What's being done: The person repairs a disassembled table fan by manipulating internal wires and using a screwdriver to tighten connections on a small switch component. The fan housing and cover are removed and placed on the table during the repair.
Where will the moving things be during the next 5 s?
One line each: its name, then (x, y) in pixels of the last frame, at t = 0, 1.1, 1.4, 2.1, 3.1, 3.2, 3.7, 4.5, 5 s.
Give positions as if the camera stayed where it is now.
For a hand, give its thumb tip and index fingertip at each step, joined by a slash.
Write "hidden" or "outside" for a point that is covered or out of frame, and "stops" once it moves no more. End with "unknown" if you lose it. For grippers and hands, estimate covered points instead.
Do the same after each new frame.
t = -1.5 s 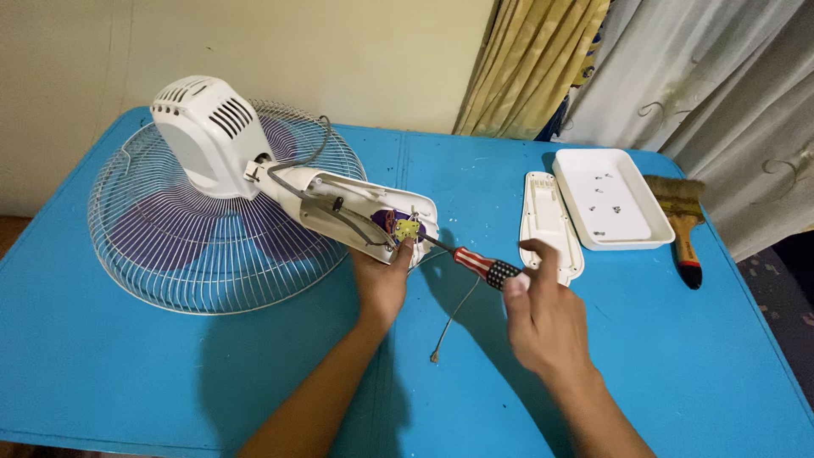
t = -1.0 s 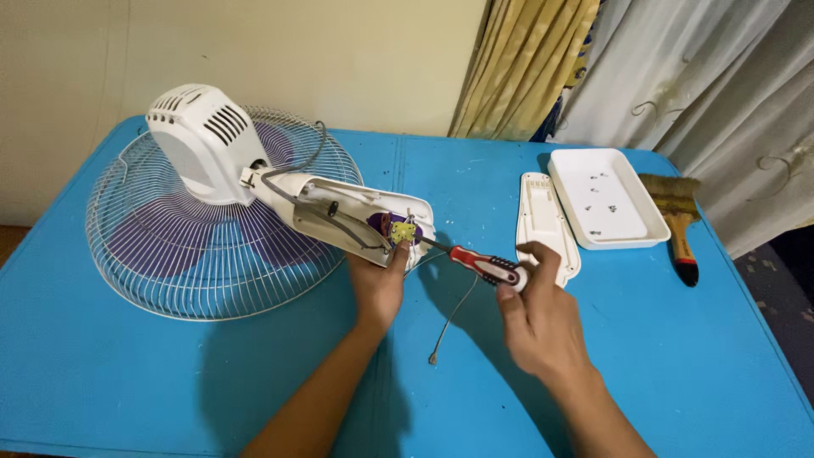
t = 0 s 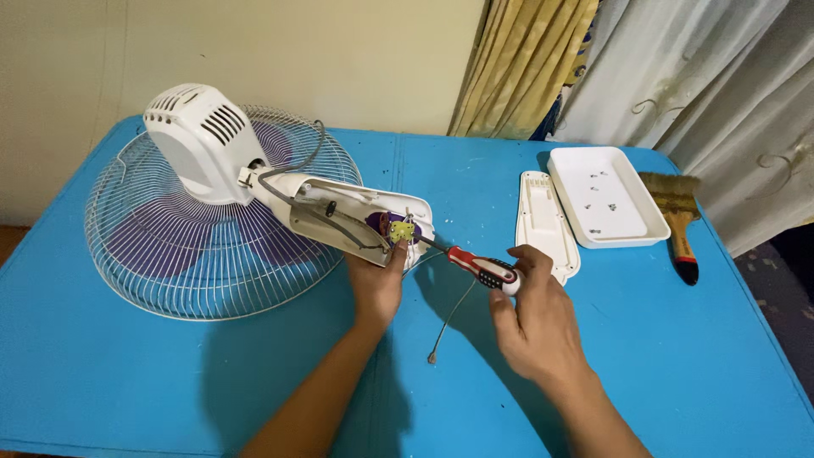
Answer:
left hand: (401, 243)/(365, 227) (403, 243)/(370, 226) (403, 243)/(369, 226) (402, 242)/(366, 227) (401, 241)/(378, 231) (400, 240)/(380, 230) stops
right hand: (497, 285)/(515, 252) (492, 287)/(496, 266) (499, 283)/(508, 249) (490, 288)/(508, 269) (498, 286)/(504, 248) (493, 286)/(498, 254) (501, 294)/(515, 242) (489, 284)/(493, 272) (484, 289)/(487, 271)

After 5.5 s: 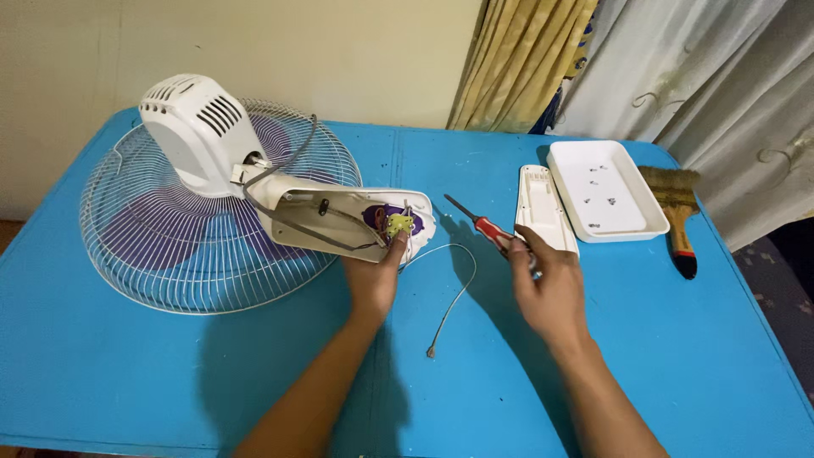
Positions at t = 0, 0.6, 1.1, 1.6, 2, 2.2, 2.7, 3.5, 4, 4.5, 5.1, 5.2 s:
white fan with purple blades: (247, 172) (249, 171) (245, 174) (237, 176) (235, 162) (233, 163) (232, 161) (231, 163) (231, 163) (237, 164) (230, 166) (229, 165)
screwdriver with stars-and-stripes handle: (491, 232) (462, 232) (452, 235) stops
left hand: (403, 233)/(380, 218) (396, 239)/(370, 224) (375, 241)/(347, 223) (357, 230)/(292, 201) (355, 209)/(273, 185) (351, 209)/(263, 183) (350, 208)/(270, 180) (347, 207)/(280, 179) (347, 208)/(275, 179) (336, 208)/(276, 181) (311, 201)/(244, 195) (307, 203)/(232, 191)
right hand: (517, 245)/(516, 230) (477, 262)/(478, 235) (455, 259)/(460, 230) (421, 259)/(427, 227) (407, 262)/(423, 229) (431, 255)/(427, 250) (437, 239)/(441, 240) (407, 223)/(410, 202) (394, 227)/(399, 211) (396, 222)/(399, 219) (385, 234)/(400, 238) (385, 233)/(403, 243)

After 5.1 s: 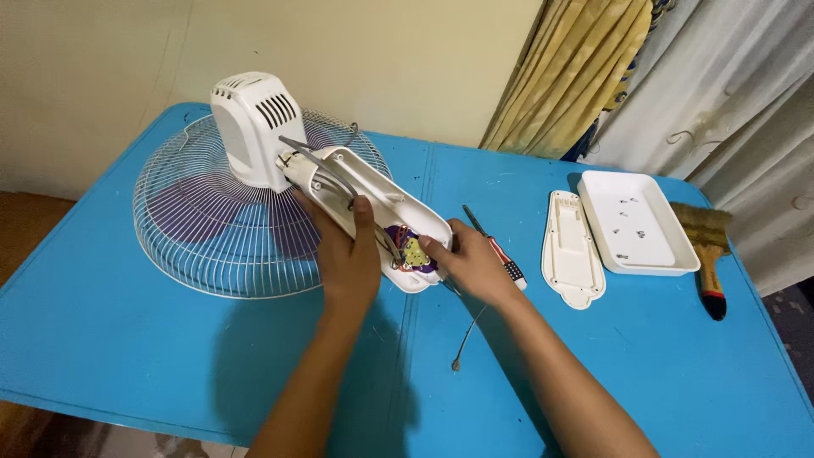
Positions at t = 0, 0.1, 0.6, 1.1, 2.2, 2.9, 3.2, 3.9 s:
white fan with purple blades: (287, 162) (287, 160) (288, 165) (289, 162) (347, 123) (412, 132) (416, 143) (395, 162)
left hand: (361, 200)/(296, 189) (358, 202)/(287, 185) (371, 212)/(299, 191) (260, 247)/(159, 244) (178, 129)/(147, 105) outside outside (431, 27)/(415, 22)
right hand: (421, 239)/(434, 245) (422, 239)/(436, 251) (402, 216)/(409, 197) (399, 205)/(413, 209) (487, 178)/(477, 191) (488, 212)/(478, 212) (483, 216)/(474, 213) (456, 234)/(448, 229)

